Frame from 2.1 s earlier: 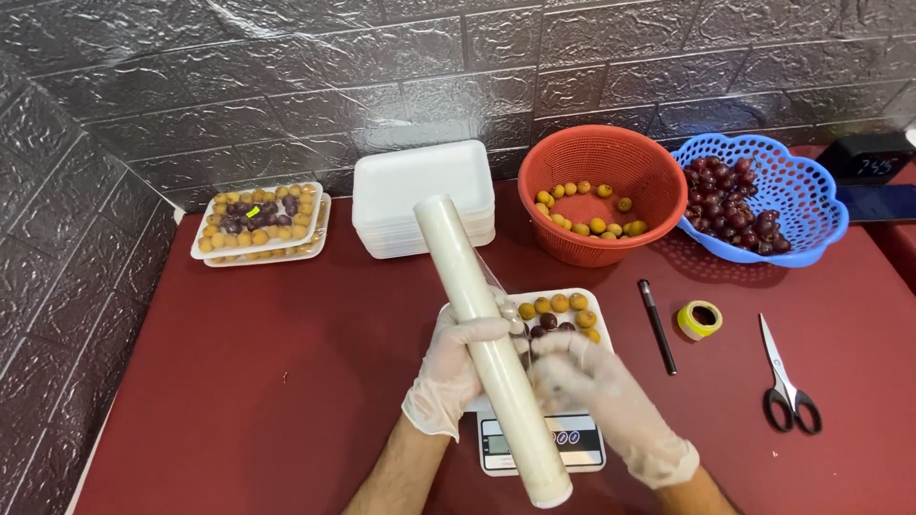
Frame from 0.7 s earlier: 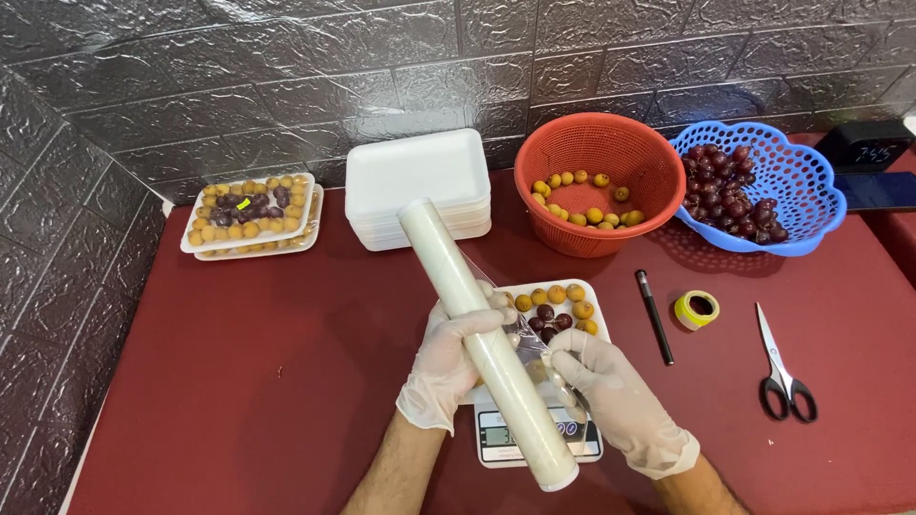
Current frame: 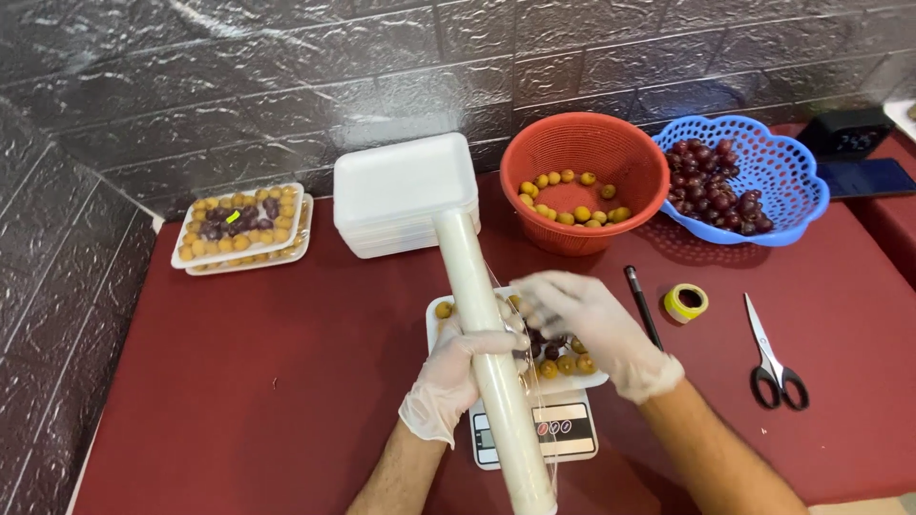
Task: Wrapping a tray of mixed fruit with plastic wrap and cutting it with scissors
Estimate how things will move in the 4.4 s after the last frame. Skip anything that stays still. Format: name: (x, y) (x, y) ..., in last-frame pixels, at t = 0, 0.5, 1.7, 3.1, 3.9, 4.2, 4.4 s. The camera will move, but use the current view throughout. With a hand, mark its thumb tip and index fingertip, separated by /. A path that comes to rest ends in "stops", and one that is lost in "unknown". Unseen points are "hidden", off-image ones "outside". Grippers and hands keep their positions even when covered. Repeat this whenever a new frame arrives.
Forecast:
roll of clear plastic wrap: (494, 365) (496, 368) (502, 366) (515, 355) (524, 344) (527, 343) (533, 351)
left hand: (523, 343)/(510, 311) (531, 358)/(515, 330) (531, 348)/(515, 329) (557, 319)/(536, 296) (569, 303)/(543, 288) (565, 305)/(543, 291) (572, 311)/(548, 296)
right hand: (531, 281)/(511, 290) (500, 274)/(500, 283) (545, 254)/(544, 275) (538, 289)/(537, 308) (546, 284)/(551, 305) (560, 285)/(562, 300) (562, 286)/(568, 300)

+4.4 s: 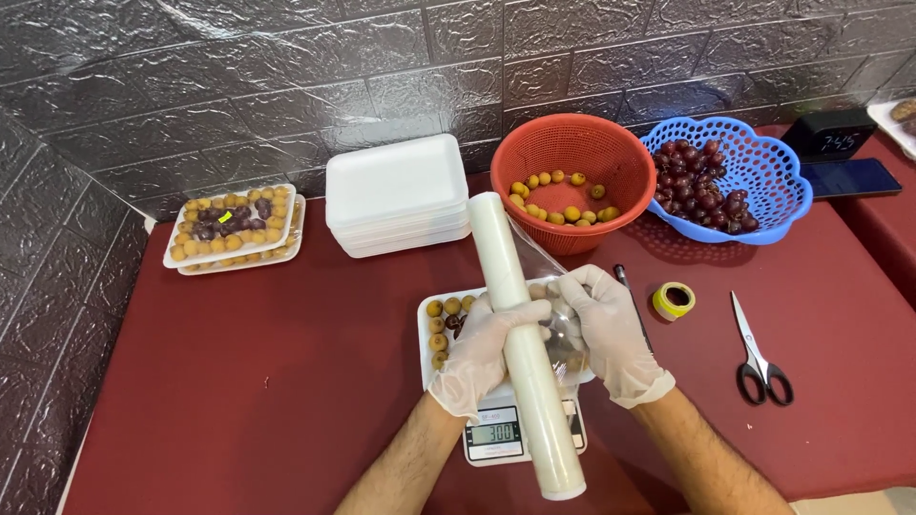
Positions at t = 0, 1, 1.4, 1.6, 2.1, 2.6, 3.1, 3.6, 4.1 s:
roll of clear plastic wrap: (524, 345) (514, 339) (490, 328) (485, 326) (482, 336) (493, 349) (496, 353) (505, 351) (508, 351)
left hand: (562, 305)/(538, 291) (531, 315)/(538, 281) (491, 306)/(510, 267) (487, 303)/(501, 264) (489, 314)/(505, 273) (517, 326)/(518, 294) (524, 331)/(526, 297) (544, 328)/(519, 307) (545, 318)/(519, 307)
right hand: (552, 281)/(557, 294) (540, 281)/(535, 299) (532, 373)/(538, 387) (534, 365)/(541, 383) (547, 355)/(523, 373) (516, 265)/(507, 285) (530, 257)/(525, 273) (557, 256)/(555, 268) (575, 263)/(575, 273)

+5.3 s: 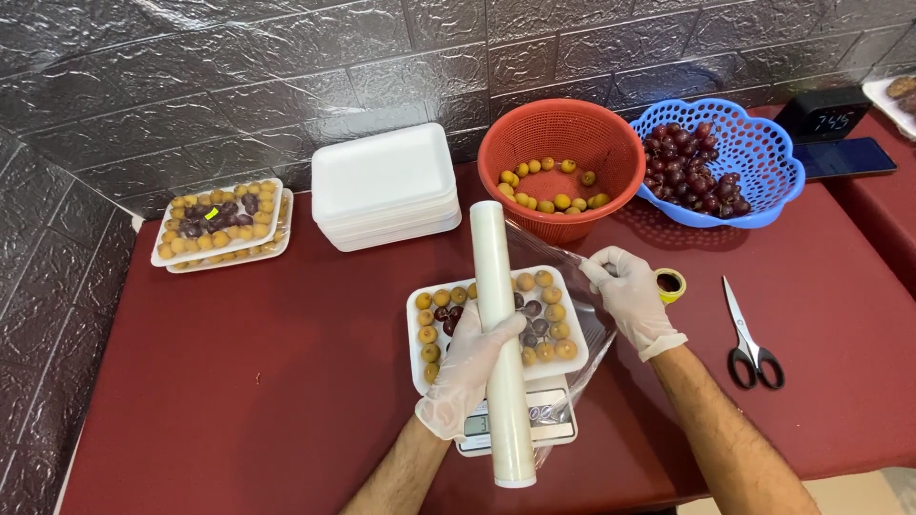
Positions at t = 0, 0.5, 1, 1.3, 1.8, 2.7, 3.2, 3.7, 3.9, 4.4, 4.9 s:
roll of clear plastic wrap: (501, 343) (494, 343) (476, 346) (466, 347) (462, 357) (440, 356) (428, 357) (411, 361) (404, 364) (395, 363) (394, 370)
left hand: (529, 310)/(506, 302) (527, 313)/(500, 302) (510, 314)/(478, 302) (497, 317)/(471, 305) (476, 315)/(458, 311) (457, 308)/(448, 304) (449, 318)/(431, 308) (429, 324)/(410, 316) (420, 323)/(404, 318) (418, 331)/(397, 324) (418, 334)/(401, 332)
right hand: (583, 263)/(584, 273) (586, 264)/(585, 270) (583, 265)/(582, 270) (581, 270)/(580, 274) (579, 274)/(580, 278) (584, 278)/(585, 278) (583, 279)/(585, 279) (578, 282)/(580, 281) (576, 283)/(580, 282) (575, 283)/(578, 281) (571, 291)/(563, 286)

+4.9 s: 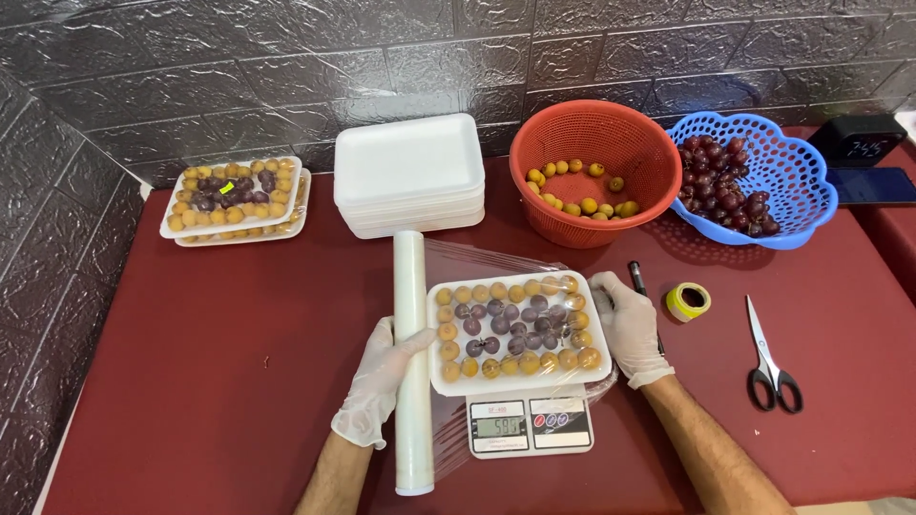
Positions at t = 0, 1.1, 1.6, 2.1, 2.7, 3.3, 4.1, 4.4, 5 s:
white foam tray of mixed fruit: (517, 333) (517, 333) (517, 333) (519, 331) (520, 329) (521, 330) (524, 328) (532, 325) (534, 323)
right hand: (593, 295)/(585, 289) (593, 308)/(568, 296) (585, 291)/(571, 297) (586, 302)/(568, 296) (594, 311)/(575, 299) (585, 311)/(571, 300) (588, 312)/(574, 300) (594, 310)/(582, 298) (598, 308)/(584, 296)

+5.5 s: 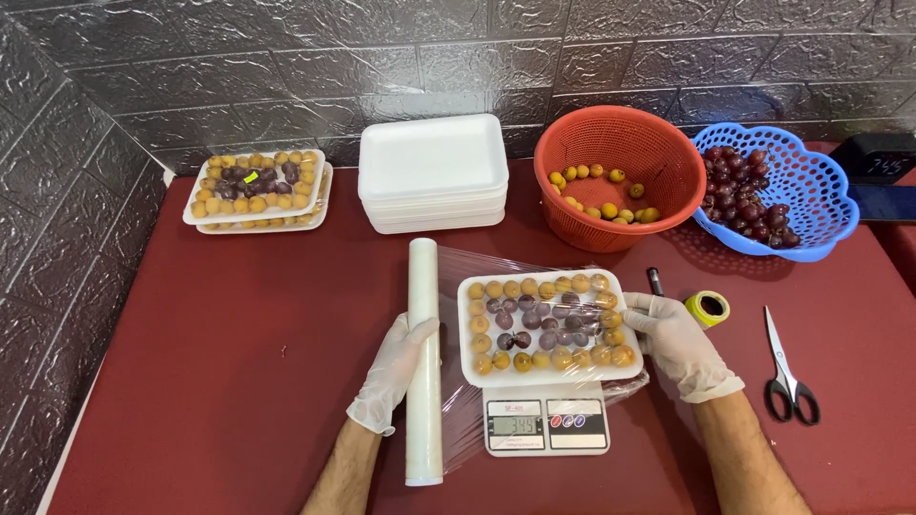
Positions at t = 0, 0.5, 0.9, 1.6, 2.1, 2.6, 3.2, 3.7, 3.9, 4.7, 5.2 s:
left hand: (438, 318)/(430, 323) (437, 324)/(421, 323) (446, 326)/(417, 320) (435, 326)/(429, 325) (423, 315)/(421, 328) (432, 316)/(409, 313) (428, 320)/(417, 319) stops
right hand: (615, 315)/(601, 302) (614, 316)/(601, 304) (615, 314)/(601, 302) (615, 315)/(605, 302) (614, 316)/(602, 303) (613, 313)/(600, 301) (615, 305)/(600, 299) (625, 300)/(613, 296) (630, 300)/(621, 295) (633, 287)/(630, 277) (609, 288)/(597, 285)

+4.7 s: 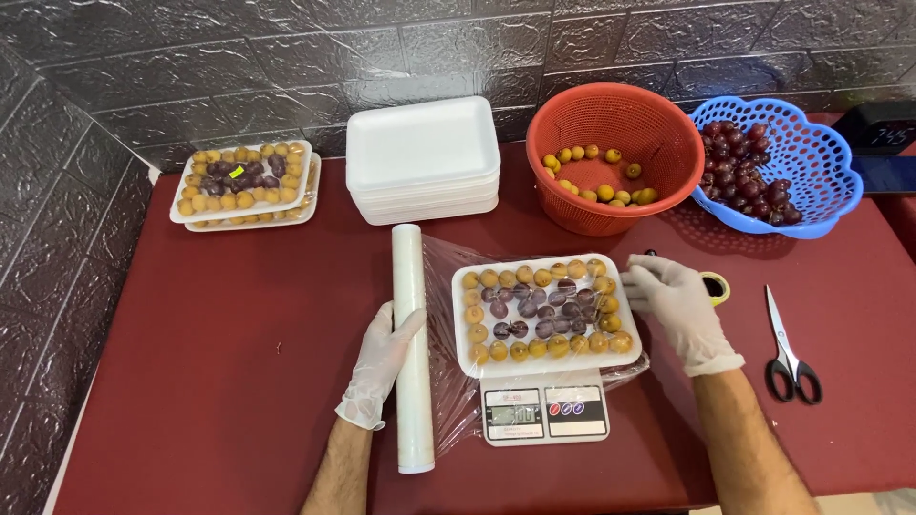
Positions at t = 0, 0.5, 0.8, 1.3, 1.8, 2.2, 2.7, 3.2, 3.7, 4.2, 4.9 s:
roll of clear plastic wrap: (411, 348) (412, 348) (412, 348) (411, 346) (409, 348) (409, 350) (407, 352) (402, 352) (390, 351) stops
left hand: (420, 310)/(411, 307) (422, 310)/(413, 308) (422, 310)/(413, 308) (421, 310)/(420, 309) (418, 311)/(420, 311) (418, 310)/(410, 305) (417, 311)/(409, 304) (416, 314)/(404, 315) (413, 315)/(390, 313) (397, 305)/(383, 299) (405, 304)/(385, 296)
right hand: (630, 269)/(627, 259) (604, 271)/(593, 268) (607, 261)/(598, 264) (690, 287)/(676, 277) (783, 377)/(802, 354) (652, 306)/(654, 283) (622, 296)/(625, 277) (622, 296)/(626, 271) (625, 296)/(628, 271) (626, 296)/(628, 273) (638, 291)/(636, 278)

